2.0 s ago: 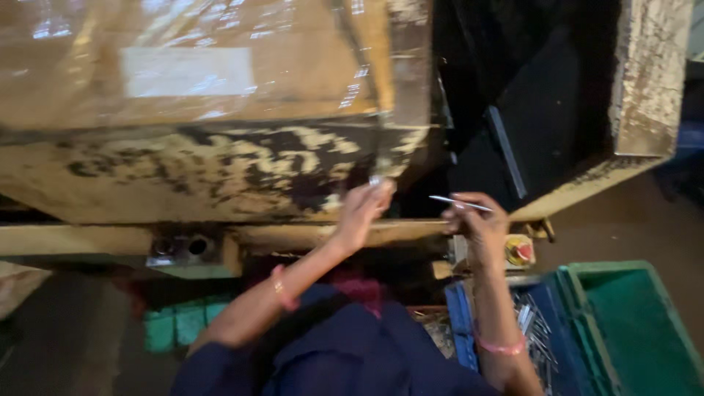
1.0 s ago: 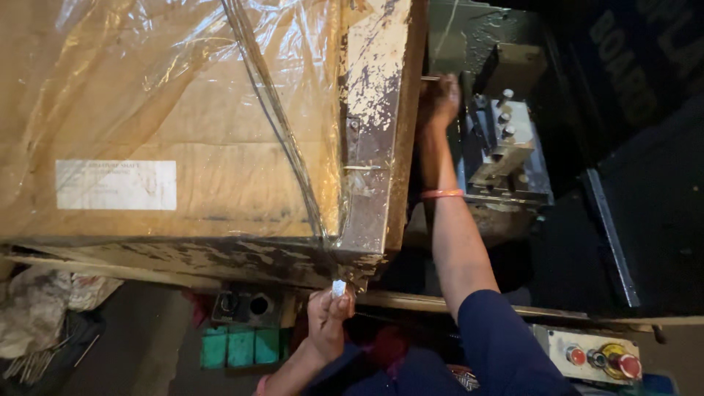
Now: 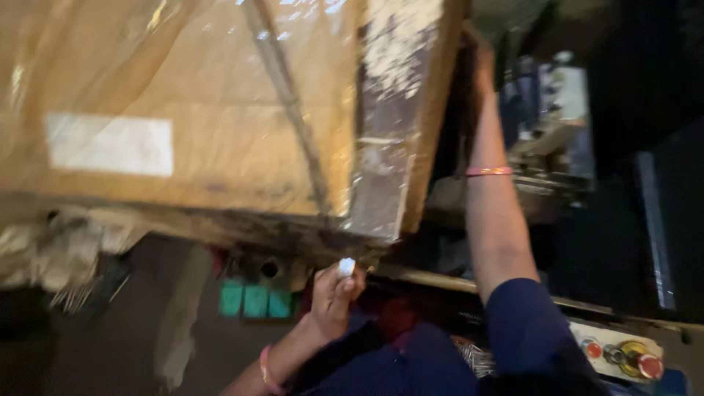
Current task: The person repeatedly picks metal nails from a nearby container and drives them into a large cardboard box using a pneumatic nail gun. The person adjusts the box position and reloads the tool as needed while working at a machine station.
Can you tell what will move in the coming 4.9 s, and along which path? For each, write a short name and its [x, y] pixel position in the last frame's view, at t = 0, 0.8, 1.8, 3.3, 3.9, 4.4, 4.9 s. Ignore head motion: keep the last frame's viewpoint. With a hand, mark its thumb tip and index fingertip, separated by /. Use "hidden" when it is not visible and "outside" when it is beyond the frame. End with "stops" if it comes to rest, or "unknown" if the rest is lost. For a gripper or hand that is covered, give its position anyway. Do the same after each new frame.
sliding machine door with cardboard cover: [116, 171] [112, 173] [112, 173] [349, 193] [493, 258] [500, 276] [507, 260]
left hand: [350, 283]/[352, 285] [242, 265]/[240, 263] [246, 261]/[232, 259] [462, 340]/[411, 284] outside/[565, 315] outside/[665, 325] [528, 355]/[542, 350]
right hand: [471, 10]/[452, 15] [455, 30]/[451, 20] [454, 15]/[443, 31] [623, 328]/[620, 322] outside outside [607, 371]/[603, 357]

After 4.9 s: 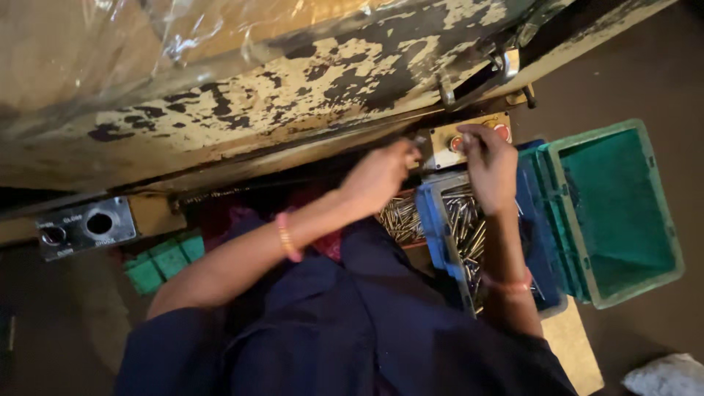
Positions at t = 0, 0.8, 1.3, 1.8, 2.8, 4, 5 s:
left hand: [401, 162]/[412, 153] outside/[9, 40] outside outside outside outside outside
right hand: [464, 143]/[460, 134] [593, 9]/outside outside outside outside outside outside

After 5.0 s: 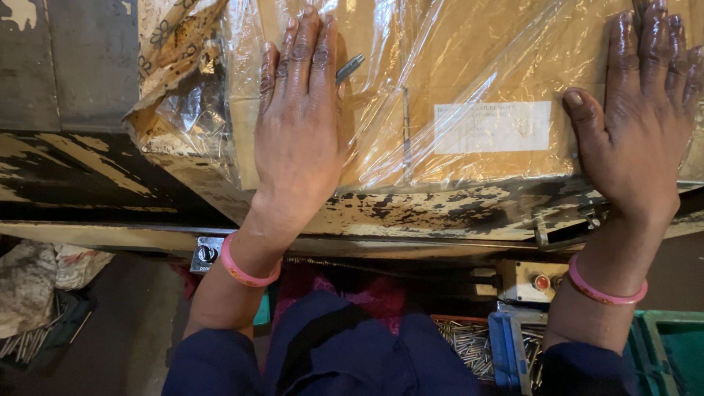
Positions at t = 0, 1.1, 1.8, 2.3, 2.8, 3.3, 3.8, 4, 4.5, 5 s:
sliding machine door with cardboard cover: [421, 146] [421, 146] [421, 146] [421, 146] [421, 146] [421, 146] [421, 146] [421, 146] [399, 153] [350, 139]
thin metal pin: [348, 69] [347, 69] [348, 72] [348, 70] [343, 65] [350, 75] [552, 260] [576, 269] [627, 290] [629, 283]
left hand: [334, 94]/[321, 25] [333, 97]/[320, 23] [337, 96]/[324, 26] [337, 95]/[323, 27] [329, 88]/[320, 29] [351, 95]/[331, 37] [544, 265]/[585, 237] [575, 279]/[603, 264] [605, 244]/[599, 248] [580, 224]/[560, 239]
right hand: [567, 88]/[625, 17] [567, 90]/[629, 19] [569, 92]/[627, 23] [565, 91]/[614, 23] [566, 89]/[615, 20] [563, 107]/[612, 40] [526, 264]/[529, 234] [540, 280]/[540, 253] [652, 318]/[646, 303] [650, 281]/[632, 286]

